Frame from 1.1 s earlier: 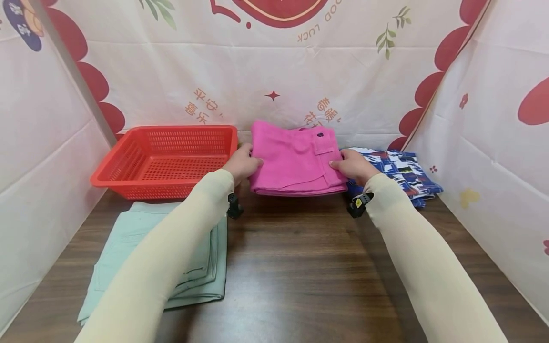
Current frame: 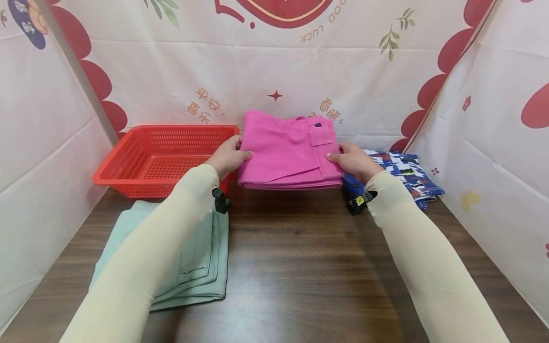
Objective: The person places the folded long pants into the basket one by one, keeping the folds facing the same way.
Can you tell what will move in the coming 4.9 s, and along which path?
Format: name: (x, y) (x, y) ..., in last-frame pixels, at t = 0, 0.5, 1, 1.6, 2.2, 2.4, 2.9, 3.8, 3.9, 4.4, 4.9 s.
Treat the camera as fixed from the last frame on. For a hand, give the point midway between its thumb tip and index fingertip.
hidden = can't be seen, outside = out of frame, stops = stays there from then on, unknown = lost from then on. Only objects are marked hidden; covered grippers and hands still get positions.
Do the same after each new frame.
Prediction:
folded pink pants: (289, 152) (285, 148) (281, 146) (276, 143) (268, 141) (266, 141) (257, 140) (243, 138) (241, 138) (234, 137) (229, 137)
left hand: (259, 148) (254, 145) (250, 143) (244, 141) (236, 140) (233, 139) (224, 139) (211, 138) (210, 138) (204, 136) (196, 136)
right hand: (336, 152) (333, 147) (331, 145) (326, 143) (319, 142) (316, 141) (308, 140) (294, 140) (293, 139) (287, 140) (281, 139)

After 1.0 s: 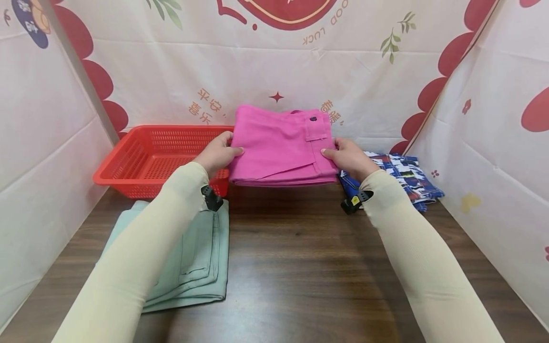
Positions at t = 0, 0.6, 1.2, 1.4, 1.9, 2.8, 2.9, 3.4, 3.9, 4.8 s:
folded pink pants: (282, 147) (277, 144) (269, 142) (267, 142) (258, 141) (244, 139) (243, 139) (236, 138) (230, 138) (225, 138)
left hand: (251, 144) (246, 142) (237, 140) (234, 140) (225, 139) (212, 138) (211, 138) (205, 136) (198, 137) (193, 137)
right hand: (332, 146) (327, 145) (320, 143) (317, 143) (309, 141) (295, 141) (294, 140) (288, 141) (282, 140) (277, 140)

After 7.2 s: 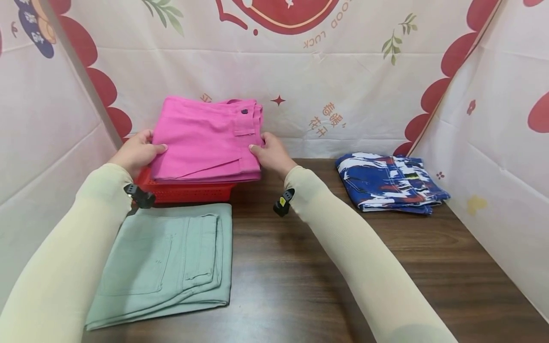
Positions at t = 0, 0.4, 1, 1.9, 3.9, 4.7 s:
folded pink pants: (208, 141) (204, 140) (200, 139) (190, 138) (176, 142) (177, 149)
left hand: (175, 141) (172, 141) (167, 140) (158, 141) (140, 143) (142, 149)
right hand: (261, 143) (257, 144) (253, 143) (245, 143) (230, 147) (229, 149)

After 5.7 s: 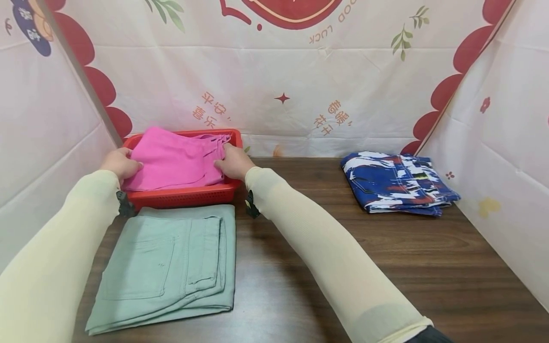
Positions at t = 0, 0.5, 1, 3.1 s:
folded pink pants: (178, 162) (178, 165) (181, 172) (193, 159)
left hand: (148, 161) (147, 166) (161, 165) (228, 184)
right hand: (228, 152) (227, 154) (222, 161) (245, 163)

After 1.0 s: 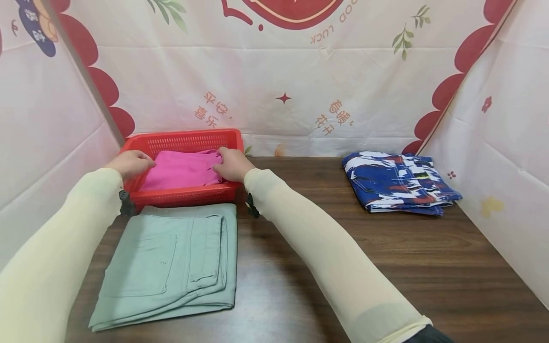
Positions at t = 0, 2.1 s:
folded pink pants: (183, 171) (195, 159)
left hand: (163, 164) (229, 184)
right hand: (223, 160) (247, 162)

